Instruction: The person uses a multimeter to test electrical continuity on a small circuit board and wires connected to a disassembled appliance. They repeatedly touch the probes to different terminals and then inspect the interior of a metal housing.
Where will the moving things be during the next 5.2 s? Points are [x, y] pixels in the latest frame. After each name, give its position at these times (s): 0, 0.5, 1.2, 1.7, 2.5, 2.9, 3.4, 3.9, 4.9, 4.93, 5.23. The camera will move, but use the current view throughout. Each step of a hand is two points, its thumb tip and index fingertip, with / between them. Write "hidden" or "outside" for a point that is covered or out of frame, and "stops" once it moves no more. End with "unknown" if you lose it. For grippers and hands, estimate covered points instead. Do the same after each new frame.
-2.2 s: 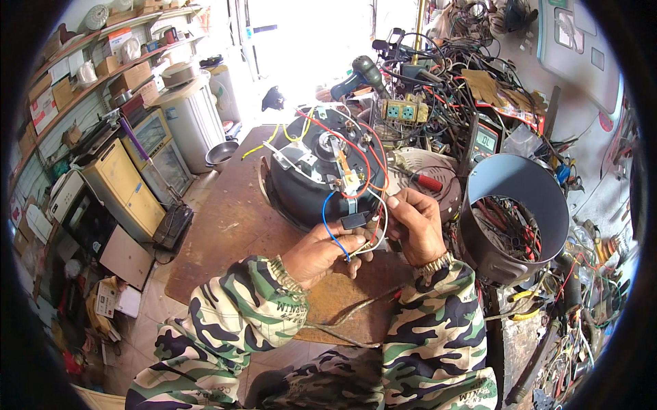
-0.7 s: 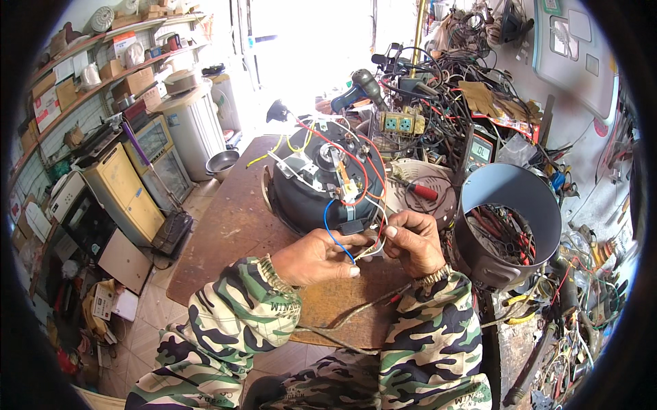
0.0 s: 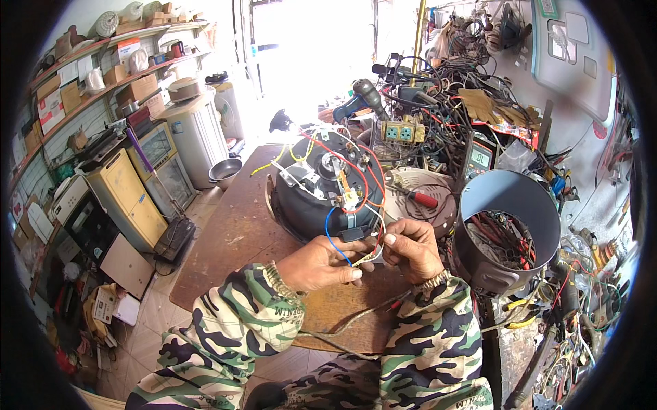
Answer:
right hand: [389, 235]/[386, 238] [391, 222]/[389, 232] [377, 239]/[376, 245] [380, 237]/[378, 243] stops

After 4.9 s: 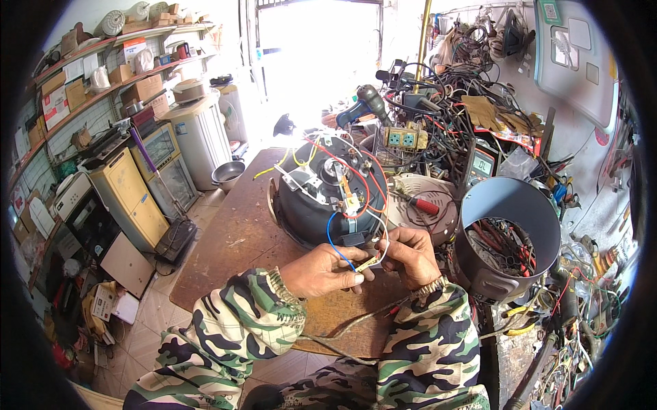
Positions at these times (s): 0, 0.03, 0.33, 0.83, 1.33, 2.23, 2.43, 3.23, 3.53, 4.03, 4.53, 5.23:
right hand: [383, 241]/[380, 247] [383, 241]/[380, 247] [383, 241]/[380, 247] [383, 241]/[380, 246] [383, 241]/[380, 248] [383, 242]/[380, 246] [383, 239]/[380, 244] outside outside/[262, 406] [423, 212]/[411, 222] [388, 238]/[377, 251] [384, 249]/[377, 253]

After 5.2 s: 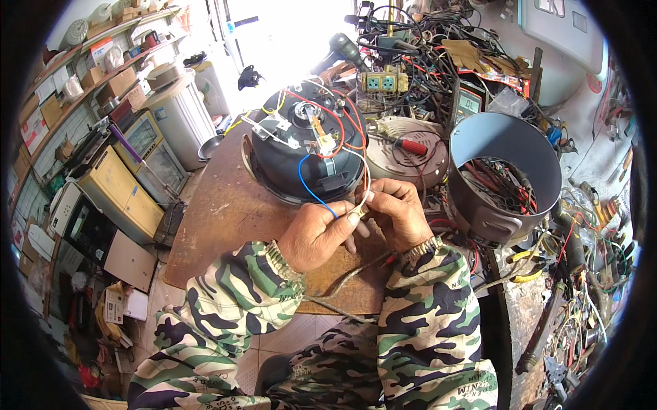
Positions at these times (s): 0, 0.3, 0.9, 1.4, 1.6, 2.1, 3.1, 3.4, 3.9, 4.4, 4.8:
right hand: [370, 192]/[362, 197] [376, 185]/[372, 193] [382, 180]/[377, 193] stops

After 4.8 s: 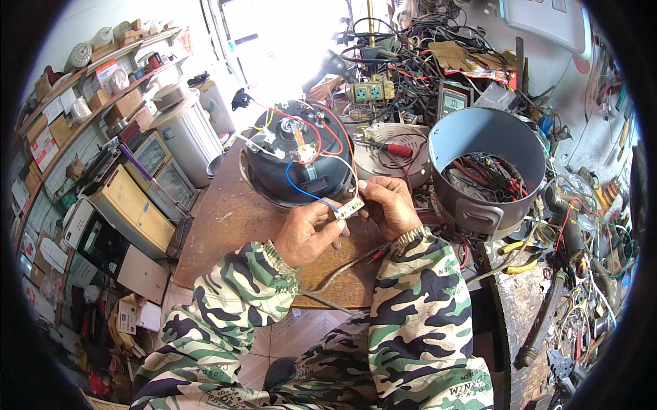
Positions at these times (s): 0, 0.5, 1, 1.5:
right hand: [362, 181]/[360, 196] [362, 181]/[360, 196] [373, 172]/[368, 187] [415, 169]/[411, 175]

